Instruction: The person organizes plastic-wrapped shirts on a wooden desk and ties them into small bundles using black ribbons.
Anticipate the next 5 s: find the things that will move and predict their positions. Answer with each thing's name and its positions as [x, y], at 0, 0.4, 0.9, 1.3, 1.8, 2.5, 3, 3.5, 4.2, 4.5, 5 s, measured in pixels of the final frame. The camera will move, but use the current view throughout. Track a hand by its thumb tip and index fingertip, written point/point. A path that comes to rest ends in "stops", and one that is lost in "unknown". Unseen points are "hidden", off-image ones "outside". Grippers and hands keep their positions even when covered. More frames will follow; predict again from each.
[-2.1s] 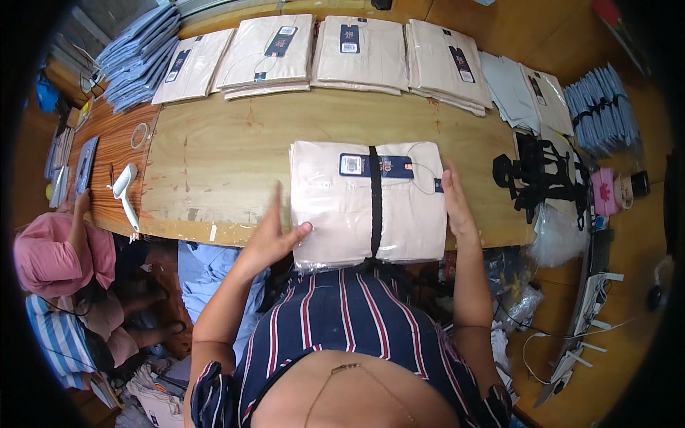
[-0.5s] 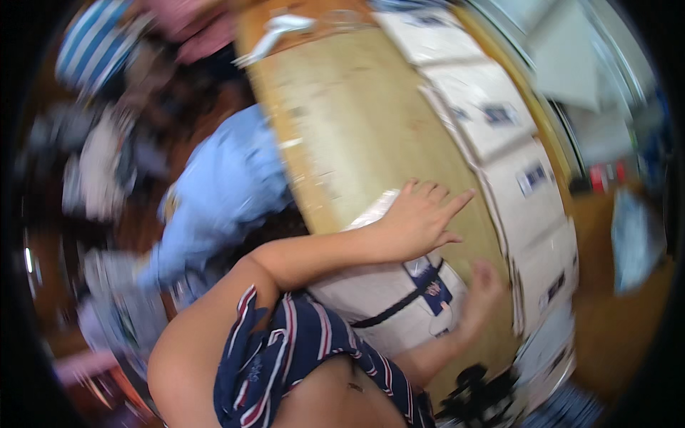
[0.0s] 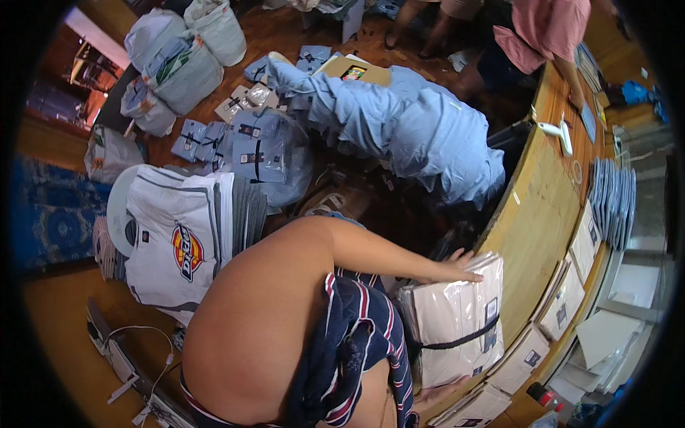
tied bundle of wrapped cream shirts: [455, 321] [392, 190] [205, 31] [217, 64] [241, 87] hidden hidden hidden hidden hidden hidden
stack of wrapped cream shirts: [585, 240] [585, 240] [585, 240] [585, 240] [585, 240] [585, 240] [585, 240] [595, 243] [484, 286] [476, 292] [452, 305]
single wrapped cream shirt: outside outside outside outside outside outside outside outside outside outside [392, 403]
left hand: [479, 282]/[470, 254] [358, 164]/[375, 169] [171, 72]/[187, 67] [193, 97]/[194, 101] [317, 173]/[310, 172] [478, 244]/[487, 246] [568, 232]/[562, 235] [598, 241]/[596, 241] [468, 298]/[456, 299] [505, 262]/[513, 254] [486, 275]/[510, 271]
right hand: [469, 375]/[467, 373] [469, 251]/[487, 250] [364, 83]/[402, 55] [337, 162]/[352, 133] [375, 263]/[392, 253] [431, 350]/[447, 356] [424, 362]/[437, 366] [425, 367]/[437, 371] [481, 322]/[484, 337] [471, 326]/[470, 330] outside

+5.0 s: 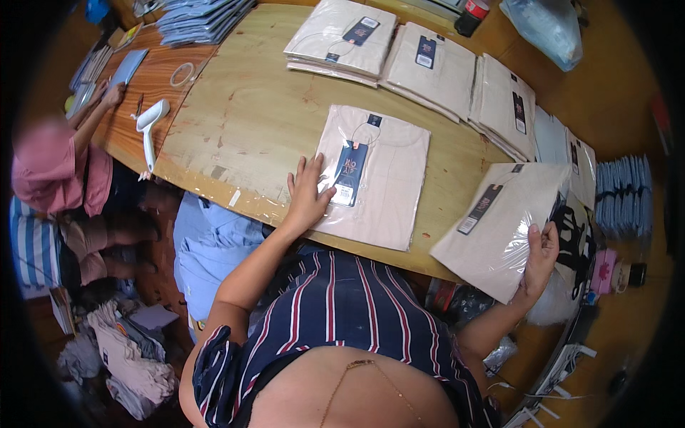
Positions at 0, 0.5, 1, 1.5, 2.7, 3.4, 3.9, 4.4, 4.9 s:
stack of wrapped cream shirts: [369, 177] [369, 177] [369, 177] [369, 177] [369, 177] [369, 177] [395, 196] [402, 205] [402, 205]
single wrapped cream shirt: [501, 227] [382, 178] [404, 193] [404, 193] [404, 193] [404, 193] [402, 192] [406, 202] [406, 202]
black ribbon: hidden hidden [504, 217] [432, 197] [438, 208] [419, 170] [465, 178] [468, 204] [347, 166]
left hand: [333, 192]/[319, 157] [341, 170]/[329, 141] [403, 204]/[406, 161] [402, 166]/[408, 149] [437, 204]/[438, 197] [364, 136]/[354, 147] [350, 134]/[349, 143] [342, 195]/[337, 200] [335, 140]/[328, 138]
right hand: [533, 227]/[533, 229] [447, 194]/[447, 194] [489, 220]/[488, 220] [471, 203]/[473, 193] [435, 210]/[447, 171] [490, 191]/[487, 197] [451, 159]/[446, 162] [464, 210]/[461, 217] [455, 191]/[449, 197]

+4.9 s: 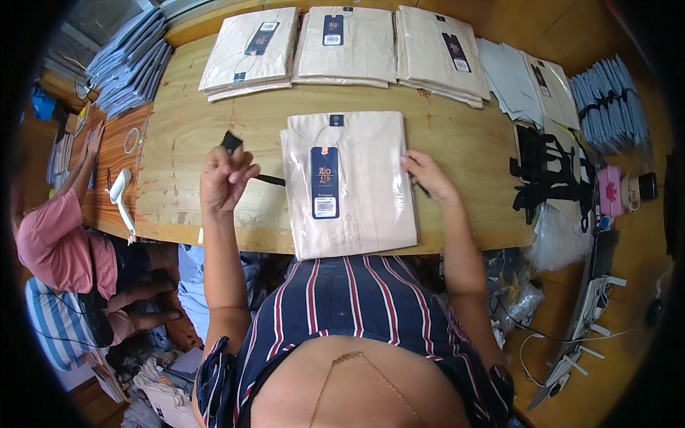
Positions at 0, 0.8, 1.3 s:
black ribbon: [270, 180] [335, 178] [341, 184]
left hand: [238, 166]/[229, 168] [388, 199]/[395, 190] [389, 212]/[398, 210]
right hand: [404, 158]/[402, 166] [390, 201]/[395, 203] [410, 197]/[404, 188]

